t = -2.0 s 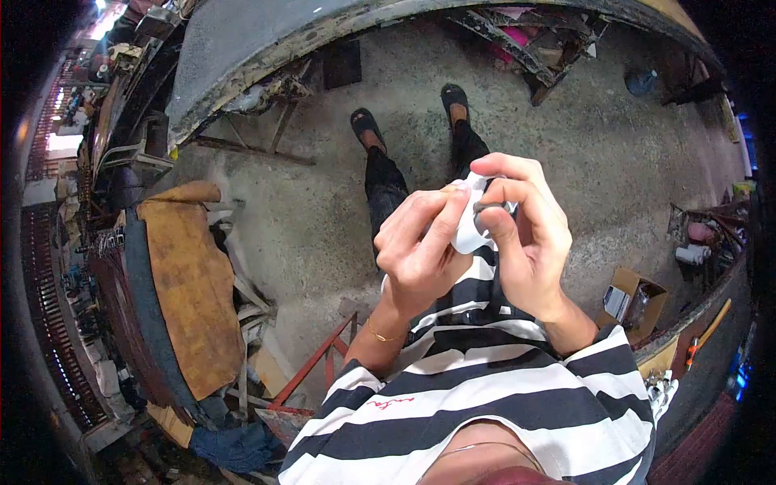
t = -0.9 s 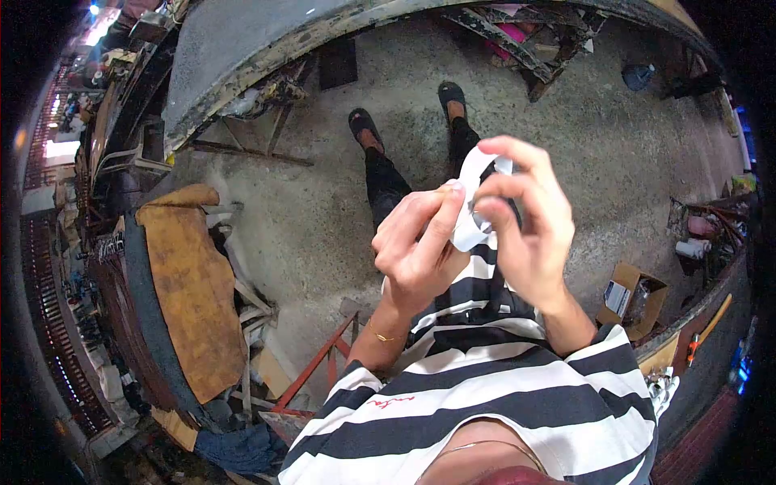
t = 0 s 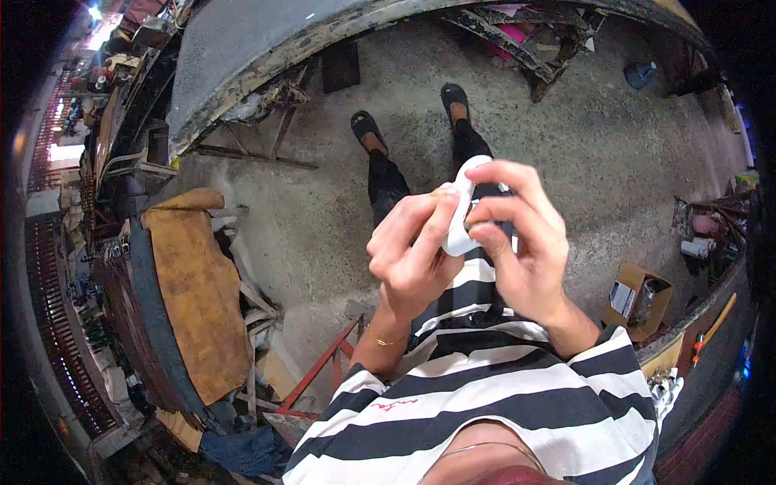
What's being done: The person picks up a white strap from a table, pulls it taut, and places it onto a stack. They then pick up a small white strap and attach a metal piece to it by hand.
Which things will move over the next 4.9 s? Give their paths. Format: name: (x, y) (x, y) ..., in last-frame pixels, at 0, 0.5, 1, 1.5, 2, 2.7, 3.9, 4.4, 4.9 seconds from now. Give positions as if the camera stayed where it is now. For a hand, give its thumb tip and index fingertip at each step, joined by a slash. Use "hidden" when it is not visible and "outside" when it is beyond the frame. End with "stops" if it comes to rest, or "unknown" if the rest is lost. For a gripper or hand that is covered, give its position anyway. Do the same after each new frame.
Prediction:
white strap: (461, 209) (468, 248) (474, 249) (464, 253) (468, 258) (465, 238) (461, 272) (454, 264) (449, 268)
small dark gray piece: (470, 226) (493, 234) (501, 214) (498, 229) (496, 244) (500, 200) (481, 261) (487, 246) (473, 237)
left hand: (456, 218)/(455, 187) (480, 241)/(477, 212) (491, 247)/(483, 218) (481, 249)/(476, 218) (483, 253)/(484, 224) (472, 234)/(465, 216) (472, 260)/(468, 241) (469, 255)/(452, 235) (456, 247)/(454, 233)
right hand: (473, 219)/(479, 207) (493, 241)/(496, 220) (497, 226)/(493, 216) (486, 244)/(490, 226) (494, 252)/(491, 233) (496, 204)/(485, 206) (476, 264)/(475, 248) (480, 248)/(470, 237) (460, 247)/(464, 242)

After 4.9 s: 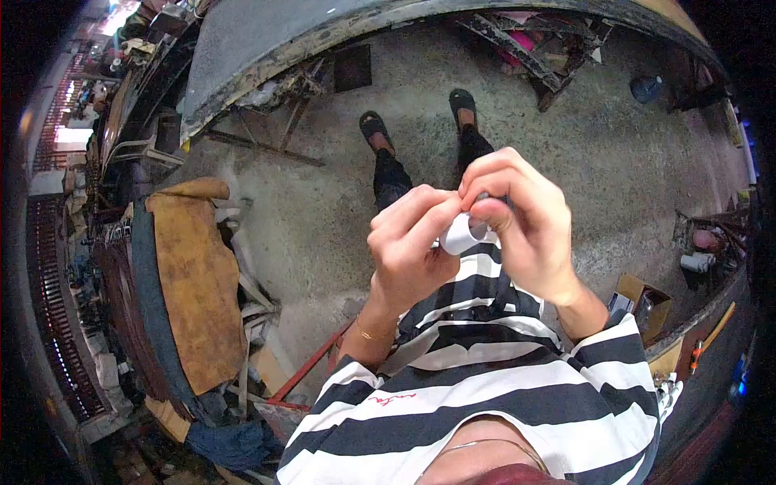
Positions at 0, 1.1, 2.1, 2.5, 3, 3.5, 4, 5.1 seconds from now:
white strap: (458, 232) (472, 218) (493, 216) (484, 228) (476, 230) (478, 235) (477, 229) (486, 237)
small dark gray piece: (483, 199) (504, 170) (553, 185) (512, 209) (500, 220) (504, 219) (508, 217) (508, 226)
left hand: (465, 215)/(463, 198) (488, 215)/(473, 195) (502, 221)/(493, 200) (499, 220)/(495, 200) (489, 221)/(487, 202) (474, 228)/(477, 208) (492, 223)/(490, 202) (485, 227)/(492, 208)
right hand: (470, 209)/(474, 203) (497, 177)/(483, 177) (534, 196)/(541, 166) (510, 218)/(512, 193) (501, 235)/(500, 200) (487, 233)/(492, 213) (507, 224)/(499, 206) (503, 235)/(496, 206)

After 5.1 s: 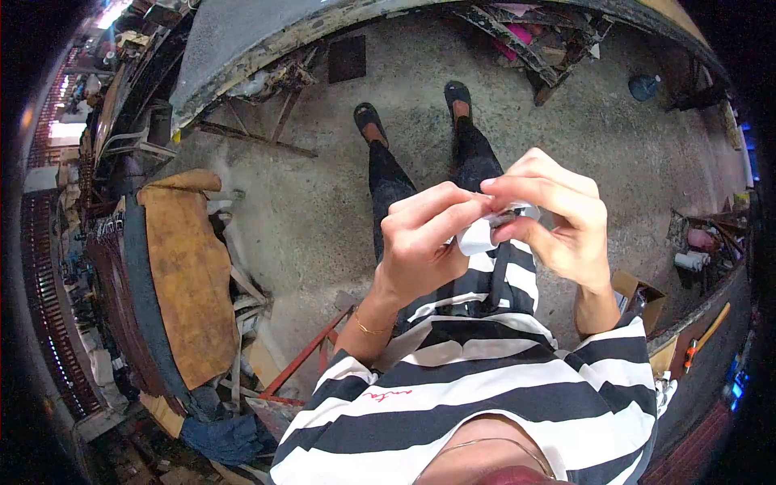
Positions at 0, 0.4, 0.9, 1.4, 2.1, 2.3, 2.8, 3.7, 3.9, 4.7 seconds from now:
white strap: (480, 230) (483, 232) (485, 223) (479, 233) (495, 242) (496, 237) (484, 238) (485, 227) (480, 228) (487, 207)
small dark gray piece: (503, 219) (512, 207) (530, 205) (505, 215) (525, 197) (540, 194) (523, 233) (517, 200) (501, 221) (531, 161)
left hand: (479, 220)/(487, 201) (479, 223)/(488, 202) (497, 222)/(496, 203) (473, 223)/(486, 201) (493, 240)/(495, 215) (509, 248)/(498, 221) (499, 236)/(498, 215) (491, 224)/(490, 203) (486, 219)/(490, 195) (491, 212)/(485, 189)
right hand: (498, 228)/(491, 198) (502, 218)/(504, 209) (523, 216)/(512, 183) (502, 231)/(495, 210) (518, 211)/(516, 204) (536, 209)/(522, 189) (516, 244)/(510, 207) (511, 212)/(507, 199) (509, 231)/(503, 209) (525, 166)/(519, 158)

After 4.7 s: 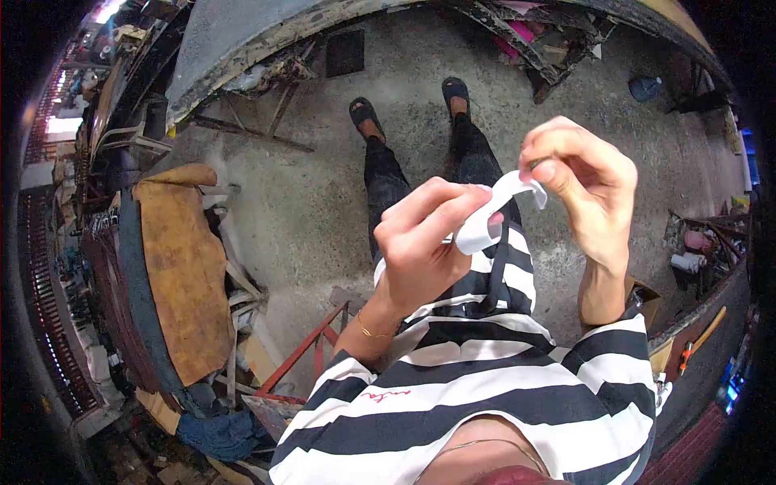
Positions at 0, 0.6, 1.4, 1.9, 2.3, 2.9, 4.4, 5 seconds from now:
small dark gray piece: (537, 165) (524, 176) (509, 189) (500, 194) (501, 192) (505, 210) (516, 183) (513, 186)
left hand: (494, 215)/(489, 191) (469, 217)/(479, 183) (479, 212)/(479, 187) (473, 222)/(473, 197) (464, 228)/(474, 196) (479, 227)/(486, 193) (484, 221)/(490, 193) (478, 219)/(486, 190)
right hand: (531, 170)/(525, 161) (509, 194)/(512, 187) (513, 186)/(509, 176) (504, 194)/(506, 190) (507, 193)/(510, 190) (506, 213)/(513, 208) (519, 185)/(524, 181) (517, 187)/(523, 187)

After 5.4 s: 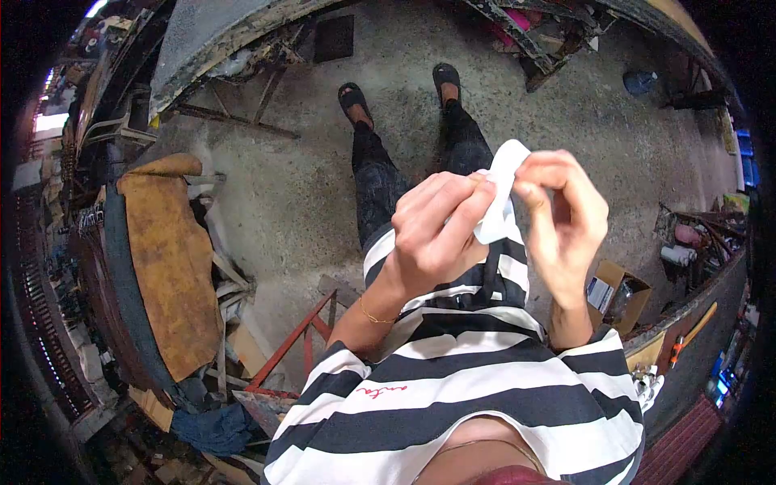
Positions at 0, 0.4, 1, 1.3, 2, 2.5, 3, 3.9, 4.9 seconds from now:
white strap: (501, 194) (501, 203) (504, 203) (499, 197) (498, 195) (495, 196) (504, 200) (522, 211) (498, 233)
small dark gray piece: (516, 187) (515, 196) (513, 210) (509, 200) (504, 216) (532, 180) (545, 182) (539, 213) (524, 228)
left hand: (476, 213)/(487, 183) (484, 206)/(493, 190) (485, 209)/(496, 189) (477, 208)/(489, 184) (477, 208)/(490, 182) (471, 211)/(485, 182) (486, 217)/(493, 189) (509, 217)/(512, 197) (499, 227)/(510, 206)
right hand: (520, 182)/(524, 183) (518, 195)/(522, 195) (522, 198)/(526, 199) (514, 194)/(519, 192) (509, 209)/(512, 206) (534, 179)/(538, 176) (542, 188)/(548, 181) (539, 221)/(547, 215) (526, 231)/(531, 212)

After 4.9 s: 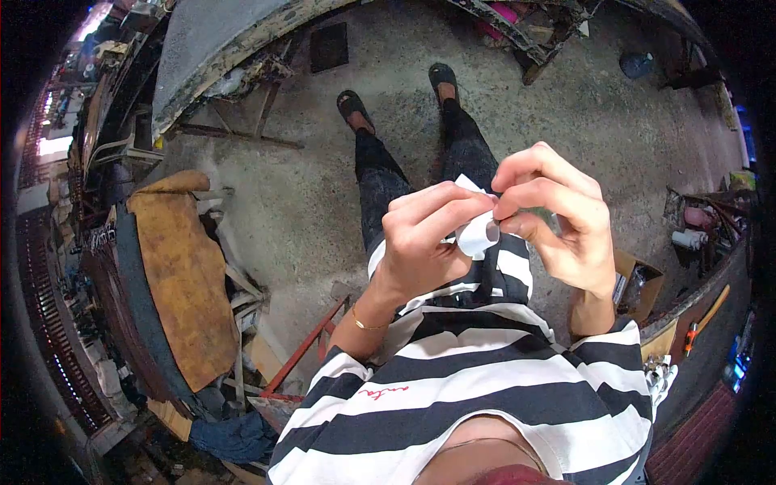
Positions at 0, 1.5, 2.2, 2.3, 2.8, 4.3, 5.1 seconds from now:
white strap: (477, 229) (464, 238) (453, 232) (459, 230) (448, 235) (446, 232) (471, 245)
small dark gray piece: (500, 222) (496, 228) (483, 196) (491, 186) (475, 227) (500, 237) (483, 197)
left hand: (481, 223)/(487, 201) (461, 235)/(475, 214) (452, 229)/(462, 205) (467, 228)/(465, 209) (454, 232)/(459, 210) (470, 237)/(461, 218) (489, 246)/(484, 214)
right hand: (503, 225)/(505, 206) (493, 245)/(490, 219) (477, 207)/(480, 202) (488, 199)/(487, 196) (485, 233)/(475, 213) (489, 251)/(487, 219) (501, 189)/(488, 166)

